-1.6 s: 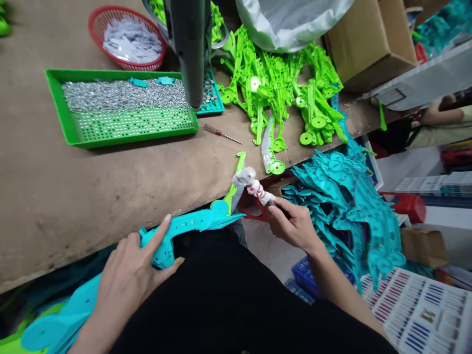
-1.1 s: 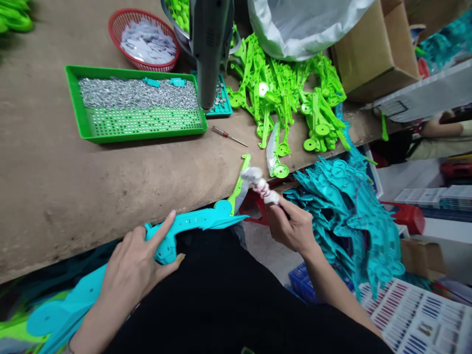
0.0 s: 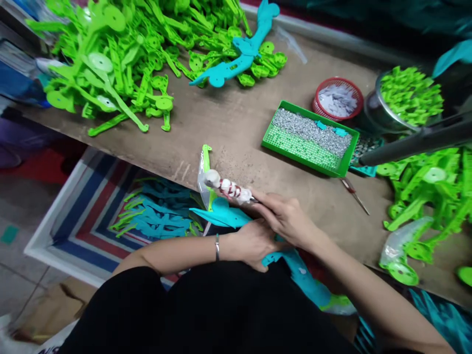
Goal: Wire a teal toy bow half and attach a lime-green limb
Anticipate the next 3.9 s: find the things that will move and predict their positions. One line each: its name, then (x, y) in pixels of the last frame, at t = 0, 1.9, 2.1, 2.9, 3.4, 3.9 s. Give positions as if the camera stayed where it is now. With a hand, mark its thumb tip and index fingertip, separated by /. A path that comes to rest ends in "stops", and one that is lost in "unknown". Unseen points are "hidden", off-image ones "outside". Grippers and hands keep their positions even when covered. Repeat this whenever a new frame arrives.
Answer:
teal toy bow with lime-green limbs: (271, 252) (287, 224) (289, 207) (275, 188) (291, 190) (284, 179)
cloth-wrapped hammer with black handle: (240, 195) hidden hidden (471, 222) stops
left hand: (268, 264)/(290, 244) (286, 225)/(319, 239) (290, 206)/(317, 212) (270, 195)/(292, 197) (331, 236)/(363, 220) (355, 230)/(353, 219)

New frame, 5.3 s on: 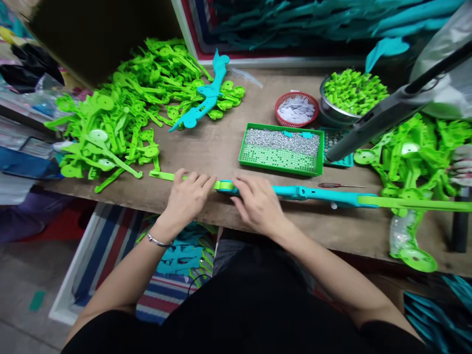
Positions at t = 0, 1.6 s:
left hand: (210, 187)/(217, 179) (238, 202)/(228, 186)
right hand: (236, 198)/(230, 183) (350, 236)/(349, 220)

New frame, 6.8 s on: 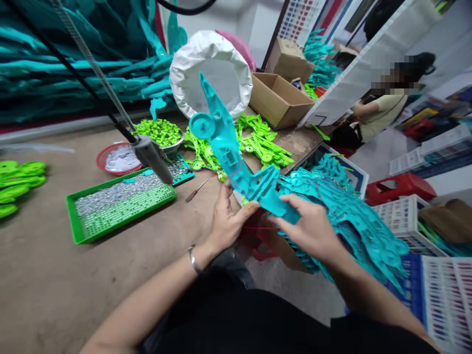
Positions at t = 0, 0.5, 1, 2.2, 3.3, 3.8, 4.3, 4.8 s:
teal toy bow half: (260, 185) (128, 250) (150, 259) (143, 257) (148, 254) (152, 253) stops
thin red and blue LED wires: (237, 165) (109, 219) (128, 252) (83, 252) stops
left hand: (254, 199)/(241, 181) (122, 254)/(121, 246) (156, 253)/(157, 248) (155, 262)/(139, 250) (166, 264)/(143, 242) (168, 260)/(145, 243) stops
right hand: (268, 215)/(270, 202) (234, 204)/(235, 194) (233, 193)/(233, 182) (193, 175)/(187, 177) (187, 169)/(183, 170) (175, 218)/(172, 220) (179, 226)/(176, 231) (183, 182)/(177, 182)

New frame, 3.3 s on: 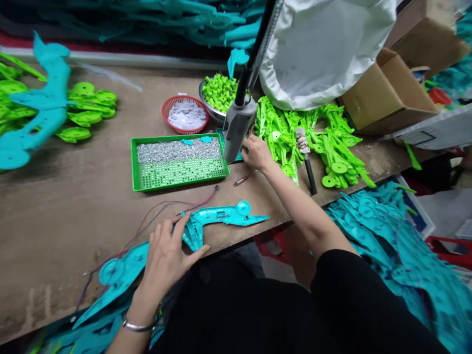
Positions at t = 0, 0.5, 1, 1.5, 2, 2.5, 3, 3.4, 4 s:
teal toy bow half: (192, 226) (196, 229) (199, 230) (202, 230) (200, 231) (200, 230) (197, 227) (197, 230) (182, 244)
thin red and blue LED wires: (147, 216) (147, 216) (147, 216) (147, 216) (147, 216) (147, 216) (147, 216) (153, 224) (147, 245)
left hand: (204, 242)/(189, 213) (208, 240)/(192, 215) (209, 240)/(194, 217) (210, 238)/(194, 216) (213, 239)/(194, 216) (211, 239)/(194, 217) (209, 238)/(195, 215) (213, 242)/(195, 215) (219, 206)/(220, 206)
right hand: (244, 149)/(239, 148) (228, 202)/(224, 204) (226, 211)/(222, 215) (242, 164)/(236, 162) (240, 174)/(235, 172) (227, 210)/(222, 210) (221, 220)/(218, 209) (221, 190)/(216, 185) (223, 207)/(222, 202)

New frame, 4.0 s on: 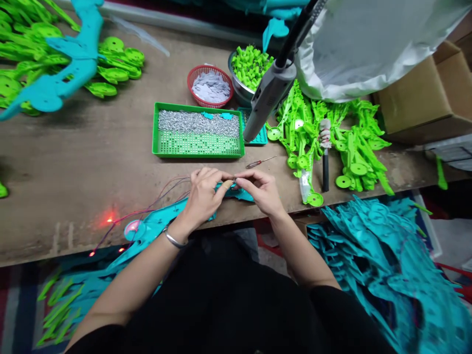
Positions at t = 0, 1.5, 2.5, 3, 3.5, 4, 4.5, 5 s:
thin red and blue LED wires: (171, 187) (184, 170) (193, 165) (201, 175) (202, 158) (190, 218) (209, 237) (197, 205)
left hand: (231, 181)/(231, 182) (149, 165)/(149, 152) (129, 172)/(131, 168) (145, 191)/(143, 185) (185, 176)/(183, 169) (180, 189)/(171, 179) (200, 240)/(204, 237) (186, 204)/(182, 201)
right hand: (236, 181)/(234, 177) (223, 177)/(219, 153) (287, 166)/(261, 171) (268, 192)/(261, 185) (221, 217)/(207, 208) (194, 249)/(185, 245) (201, 242)/(197, 221) (208, 205)/(202, 204)

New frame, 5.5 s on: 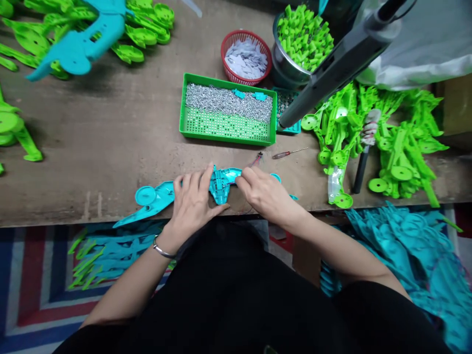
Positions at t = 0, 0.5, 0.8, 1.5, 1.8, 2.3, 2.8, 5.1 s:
teal toy bow half: (219, 184) (225, 184) (225, 183) (225, 184) (227, 184) (227, 185) (226, 184) (234, 181)
thin red and blue LED wires: (223, 185) (229, 183) (224, 183) (227, 183) (226, 182) (218, 186) (216, 185) (178, 187)
left hand: (228, 203)/(213, 163) (232, 203)/(222, 164) (213, 191)/(211, 183) (217, 185)/(215, 188) (214, 183)/(212, 185) (201, 186)/(201, 187) (196, 187)/(197, 188) (108, 201)/(81, 197)
right hand: (244, 184)/(241, 189) (242, 181)/(239, 183) (238, 181)/(236, 183) (235, 182)/(232, 182) (239, 183)/(233, 179) (239, 187)/(232, 181) (236, 184)/(231, 184) (246, 184)/(242, 173)

